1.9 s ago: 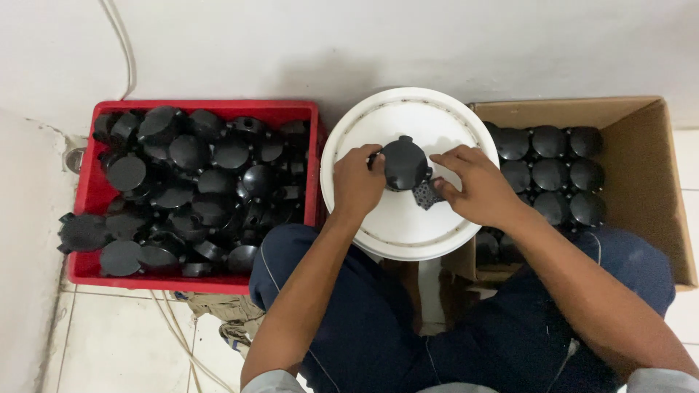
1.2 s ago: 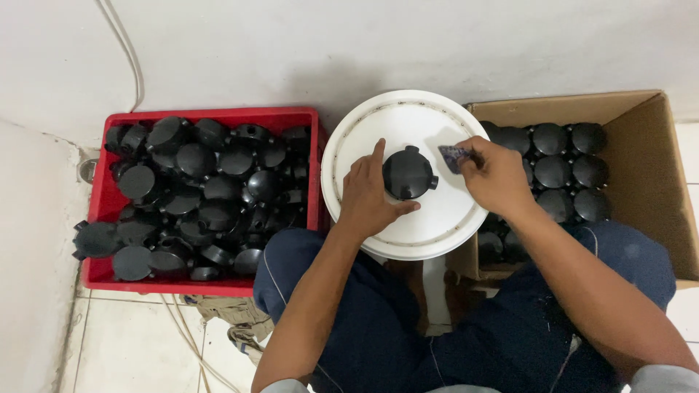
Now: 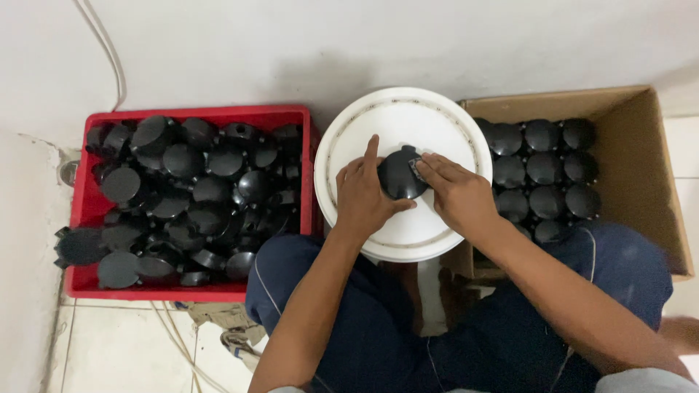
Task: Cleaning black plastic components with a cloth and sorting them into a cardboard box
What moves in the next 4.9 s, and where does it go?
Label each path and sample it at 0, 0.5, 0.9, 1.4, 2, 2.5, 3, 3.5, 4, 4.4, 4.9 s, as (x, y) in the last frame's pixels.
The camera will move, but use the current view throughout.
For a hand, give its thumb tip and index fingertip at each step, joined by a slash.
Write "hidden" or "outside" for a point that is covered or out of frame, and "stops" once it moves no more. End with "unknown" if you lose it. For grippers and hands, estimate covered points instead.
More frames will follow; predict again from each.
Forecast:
small dark patterned cloth: (419, 166) (416, 160) (408, 191) (397, 163) (398, 159) (421, 156) (430, 167) (418, 190) (409, 195) (405, 151) (421, 156)
left hand: (412, 203)/(373, 136) (412, 208)/(374, 139) (408, 206)/(373, 138) (413, 201)/(377, 135) (411, 203)/(380, 138) (412, 200)/(387, 145) (410, 202)/(384, 143) stops
right hand: (435, 181)/(416, 167) (432, 174)/(417, 158) (425, 204)/(408, 195) (416, 182)/(397, 169) (415, 173)/(396, 163) (436, 167)/(419, 155) (448, 178)/(429, 167) (433, 199)/(416, 190) (430, 209)/(409, 200) (420, 169)/(399, 155) (438, 168)/(421, 152)

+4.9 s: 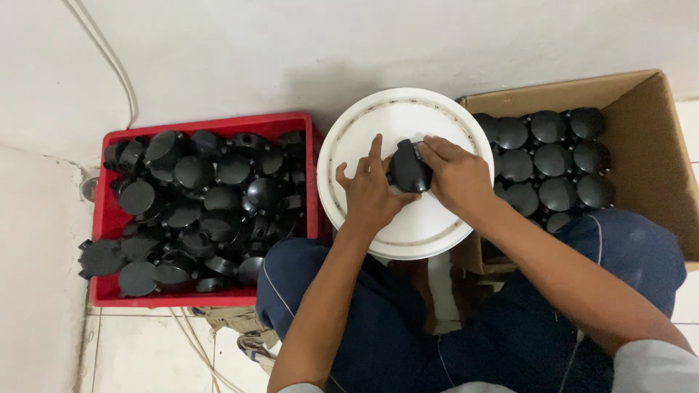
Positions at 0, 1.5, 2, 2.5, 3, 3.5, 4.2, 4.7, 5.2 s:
black round plastic junction box: (408, 168) (418, 164) (420, 162) (417, 155) (413, 155) (410, 166) (416, 163) (417, 157) (403, 173)
small dark patterned cloth: (419, 151) (397, 170) (475, 147) (439, 141) (429, 148) (423, 147) (431, 143) (449, 146) (415, 157)
left hand: (414, 197)/(377, 137) (412, 195)/(379, 133) (428, 185)/(401, 138) (418, 167)/(403, 141) (424, 166)/(406, 143) (423, 178)/(405, 162) (422, 178)/(403, 169) (417, 170)/(399, 156) (415, 179)/(400, 169)
right hand: (436, 162)/(419, 147) (418, 183)/(402, 177) (486, 151)/(476, 133) (455, 153)/(440, 137) (444, 161)/(429, 151) (439, 159)/(423, 151) (448, 157)/(432, 142) (462, 154)/(447, 139) (429, 166)/(414, 160)

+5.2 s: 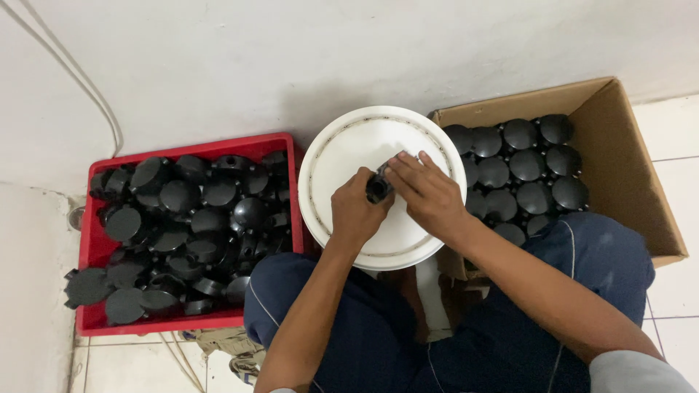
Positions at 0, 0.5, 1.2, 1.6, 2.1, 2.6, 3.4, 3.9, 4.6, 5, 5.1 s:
black round plastic junction box: (379, 186) (385, 183) (390, 183) (391, 179) (387, 182) (388, 186) (388, 188) (393, 184) (400, 190) (390, 185) (392, 184)
small dark patterned cloth: (386, 170) (396, 164) (413, 173) (430, 166) (404, 168) (402, 167) (397, 178) (441, 171) (436, 189) (438, 172) (431, 174)
left hand: (390, 191)/(376, 182) (395, 191)/(381, 173) (399, 196)/(384, 167) (391, 190)/(385, 161) (395, 191)/(384, 161) (393, 195)/(382, 161) (397, 197)/(391, 169) (389, 197)/(384, 166) (385, 197)/(397, 173) (392, 202)/(391, 171) (393, 202)/(391, 170)
right hand: (399, 178)/(385, 173) (410, 173)/(395, 164) (426, 182)/(410, 172) (437, 165)/(428, 151) (397, 164)/(408, 162) (395, 165)/(409, 167) (406, 182)/(393, 181) (449, 170)/(435, 164) (437, 189)/(427, 184) (436, 180)/(423, 181) (437, 176)/(424, 174)

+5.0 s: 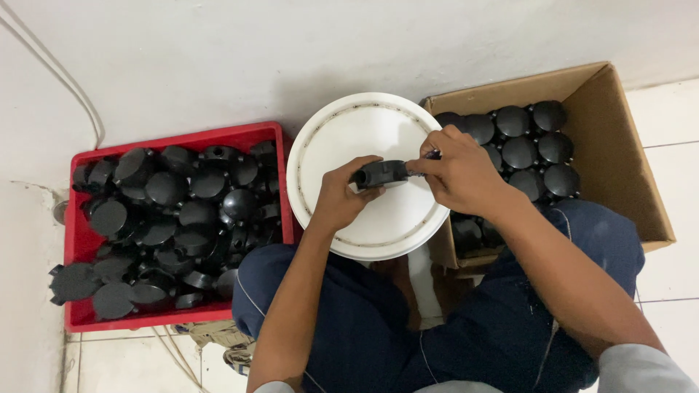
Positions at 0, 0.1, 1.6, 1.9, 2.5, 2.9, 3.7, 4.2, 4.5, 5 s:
small dark patterned cloth: (429, 159) (422, 161) (423, 170) (424, 173) (408, 172) (414, 176) (416, 174) (392, 167) (394, 177) (390, 180)
left hand: (383, 191)/(382, 159) (385, 191)/(382, 158) (390, 189)/(386, 160) (389, 192)/(388, 162) (392, 188)/(385, 159) (384, 184)/(381, 156) (380, 183)/(381, 158) (375, 168)/(377, 155) (370, 171)/(366, 151) (366, 171)/(363, 149)
right hand: (428, 168)/(414, 169) (429, 163)/(415, 162) (428, 177)/(409, 168) (429, 178)/(410, 178) (419, 180)/(400, 170) (426, 177)/(408, 164) (414, 184)/(406, 189) (404, 177)/(389, 162) (407, 187)/(392, 180) (399, 193)/(382, 192)

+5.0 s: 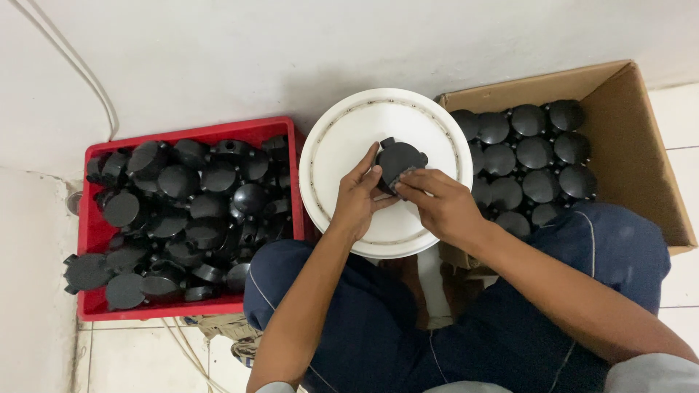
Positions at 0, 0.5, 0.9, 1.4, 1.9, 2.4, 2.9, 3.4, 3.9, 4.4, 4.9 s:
black round plastic junction box: (399, 165) (407, 164) (403, 167) (400, 164) (399, 172) (403, 170) (390, 153) (465, 159) (596, 154) (506, 214) (494, 211)
small dark patterned cloth: (404, 177) (399, 182) (400, 187) (386, 169) (390, 157) (422, 198) (408, 204) stops
left hand: (379, 168)/(376, 145) (407, 197)/(385, 147) (397, 196)/(386, 142) (397, 195)/(363, 136) (407, 199)/(367, 137) (406, 199)/(376, 133) (400, 176)/(368, 126) (470, 191)/(452, 137) (535, 195)/(521, 174) (498, 239)/(466, 245) (492, 234)/(466, 244)
right hand: (413, 191)/(395, 189) (415, 186)/(399, 182) (410, 203)/(395, 198) (393, 187)/(383, 186) (402, 170)/(387, 168) (436, 199)/(423, 203) (419, 197)/(415, 185) (469, 183)/(462, 158) (577, 188)/(575, 161) (499, 229)/(498, 226) (498, 229)/(498, 226)

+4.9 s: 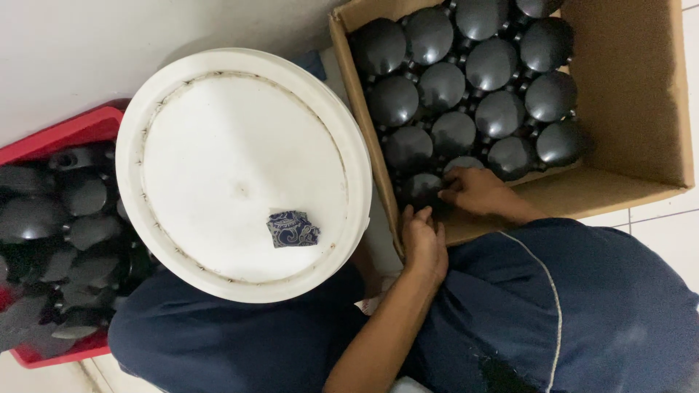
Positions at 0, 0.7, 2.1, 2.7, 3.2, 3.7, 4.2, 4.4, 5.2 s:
black round plastic junction box: (422, 191) (422, 191) (364, 272) stops
black round plastic junction box: hidden hidden hidden (175, 214) (175, 214) (170, 214) (131, 216) (73, 236) (206, 224)
left hand: (431, 203)/(408, 206) (429, 209)/(402, 204) outside outside (104, 262)/(116, 247) (128, 226)/(144, 218) (114, 230)/(126, 229) (61, 244)/(71, 236) (216, 267)/(170, 201)
right hand: (440, 190)/(445, 177) (441, 194)/(443, 182) (603, 60)/(604, 6) (13, 258)/(33, 265) (98, 224)/(109, 216) (169, 227)/(173, 201) (126, 218)/(135, 200) (60, 247)/(85, 221) (237, 240)/(248, 201)

